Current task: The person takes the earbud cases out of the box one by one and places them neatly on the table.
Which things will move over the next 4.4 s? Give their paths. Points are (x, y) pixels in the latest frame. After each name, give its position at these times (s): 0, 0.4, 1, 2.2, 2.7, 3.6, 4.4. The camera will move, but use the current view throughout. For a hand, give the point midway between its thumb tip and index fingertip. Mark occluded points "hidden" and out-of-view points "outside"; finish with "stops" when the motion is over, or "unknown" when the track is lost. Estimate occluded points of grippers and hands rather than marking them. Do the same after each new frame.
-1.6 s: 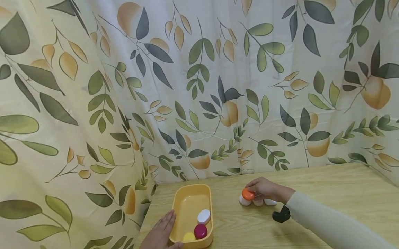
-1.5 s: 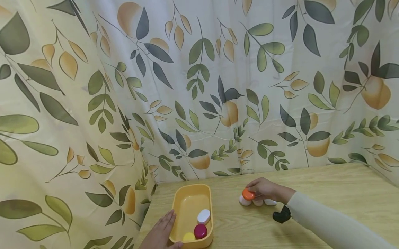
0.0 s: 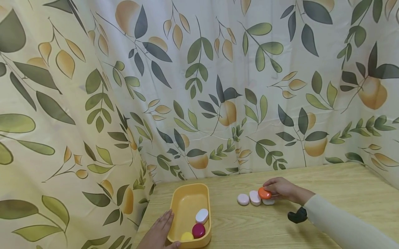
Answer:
orange earbud case: (265, 193) (269, 194) (273, 194) (280, 196) stops
right hand: (270, 188) (274, 189) (279, 188) (286, 191) stops

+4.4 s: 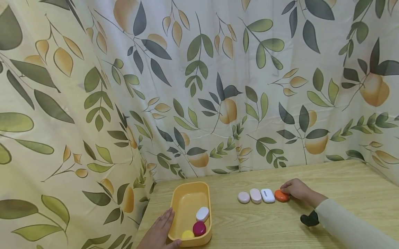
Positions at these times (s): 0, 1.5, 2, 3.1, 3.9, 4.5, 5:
right hand: (288, 190) (278, 181) (267, 180) (239, 181) (222, 183) (208, 188) (201, 194)

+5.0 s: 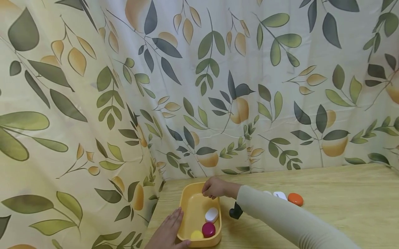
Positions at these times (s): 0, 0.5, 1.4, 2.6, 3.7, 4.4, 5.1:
white oval earbud case: (212, 214) (212, 214) (212, 214) (205, 220) (203, 222) (201, 222) (198, 216)
right hand: (210, 195) (206, 204) (209, 211) (210, 222) (207, 224) (204, 221) (202, 213)

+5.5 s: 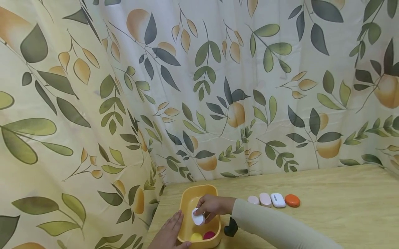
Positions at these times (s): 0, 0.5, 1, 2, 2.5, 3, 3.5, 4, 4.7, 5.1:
white oval earbud case: (198, 216) (202, 215) (205, 213) (215, 207) (221, 210) (229, 215) (235, 216) (245, 218) (252, 219) (254, 219)
right hand: (203, 213) (206, 211) (209, 210) (219, 204) (225, 206) (233, 211) (239, 212) (249, 214) (256, 215) (259, 215)

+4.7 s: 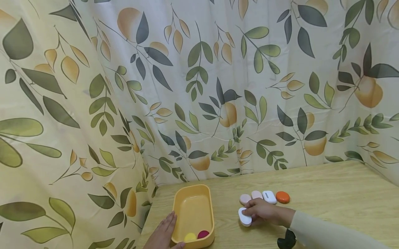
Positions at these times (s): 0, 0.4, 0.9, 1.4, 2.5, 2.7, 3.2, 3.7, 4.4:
right hand: (249, 212) (252, 212) (253, 212) (253, 213) (255, 215) (255, 214) (255, 214) (256, 214) (251, 204)

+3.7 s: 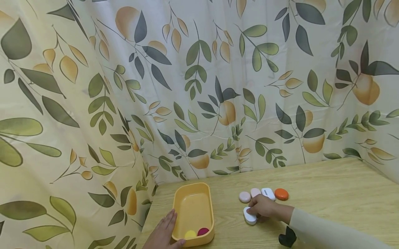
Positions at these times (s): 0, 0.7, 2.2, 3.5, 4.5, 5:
right hand: (255, 211) (250, 201) (212, 202) (201, 212) (197, 224) (199, 230)

